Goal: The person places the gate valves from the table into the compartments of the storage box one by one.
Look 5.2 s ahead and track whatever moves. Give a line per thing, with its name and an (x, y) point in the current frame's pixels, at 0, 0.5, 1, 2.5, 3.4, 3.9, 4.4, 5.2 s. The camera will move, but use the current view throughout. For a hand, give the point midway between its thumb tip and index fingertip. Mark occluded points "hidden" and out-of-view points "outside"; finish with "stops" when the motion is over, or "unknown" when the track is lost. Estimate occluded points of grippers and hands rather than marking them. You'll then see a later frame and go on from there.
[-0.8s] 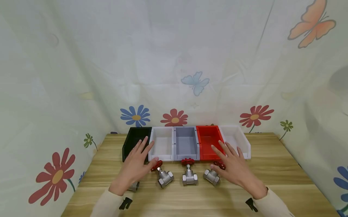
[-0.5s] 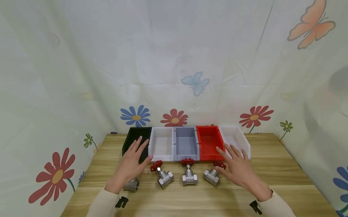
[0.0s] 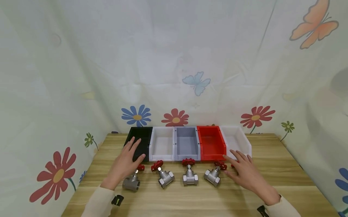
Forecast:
black valve with red handwheel: hidden (239, 172) (239, 172) (239, 172) (241, 170) (242, 164) (243, 156) (239, 144)
left hand: (140, 146) (132, 147) (128, 147) (125, 144) stops
right hand: (219, 163) (223, 166) (228, 170) (231, 176) (233, 175) (232, 168) (234, 160) (230, 149)

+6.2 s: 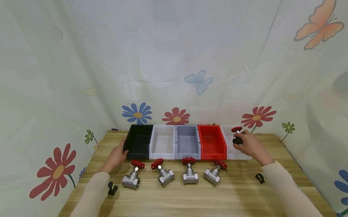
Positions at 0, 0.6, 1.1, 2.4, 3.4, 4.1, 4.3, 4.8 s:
black valve with red handwheel: (238, 136) (234, 138) (232, 140) (232, 142) stops
right hand: (229, 140) (225, 141) (223, 143) (223, 146) (225, 143) (217, 147) (215, 150) (210, 160)

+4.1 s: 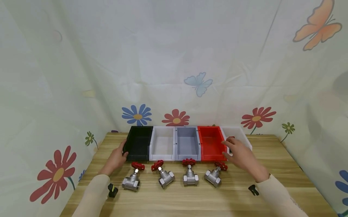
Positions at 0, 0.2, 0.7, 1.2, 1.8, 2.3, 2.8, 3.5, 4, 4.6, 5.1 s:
right hand: (217, 148) (215, 151) (210, 161) (208, 166) (207, 171) (206, 174) (204, 174) (204, 174) (208, 177) stops

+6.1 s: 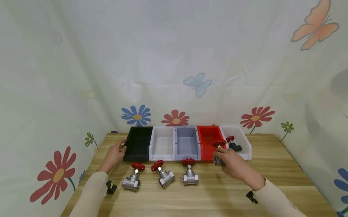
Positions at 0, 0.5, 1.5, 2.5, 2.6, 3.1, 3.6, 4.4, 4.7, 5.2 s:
silver valve with red handwheel: (219, 155) (217, 147) (212, 138) (208, 142) stops
right hand: (212, 159) (211, 152) (205, 142) (203, 145) (203, 145) (203, 146) (203, 147) (202, 144) (201, 145) (197, 148)

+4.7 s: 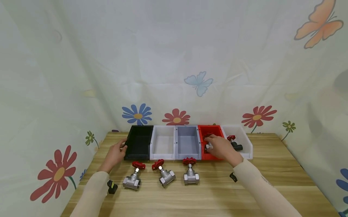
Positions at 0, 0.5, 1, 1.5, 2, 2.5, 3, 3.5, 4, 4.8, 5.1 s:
right hand: (201, 144) (198, 147) (193, 154) (188, 161) (185, 169) (184, 172) (184, 175) stops

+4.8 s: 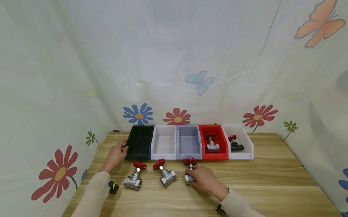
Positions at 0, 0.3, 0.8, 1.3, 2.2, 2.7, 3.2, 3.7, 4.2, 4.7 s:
silver valve with red handwheel: (191, 173) (192, 173) (192, 170) (192, 161) (192, 147) (191, 141) (190, 137) (189, 138) (188, 140) (186, 142)
right hand: (184, 177) (185, 178) (186, 174) (187, 167) (185, 153) (183, 147) (182, 143) (182, 141) (181, 143) (180, 144)

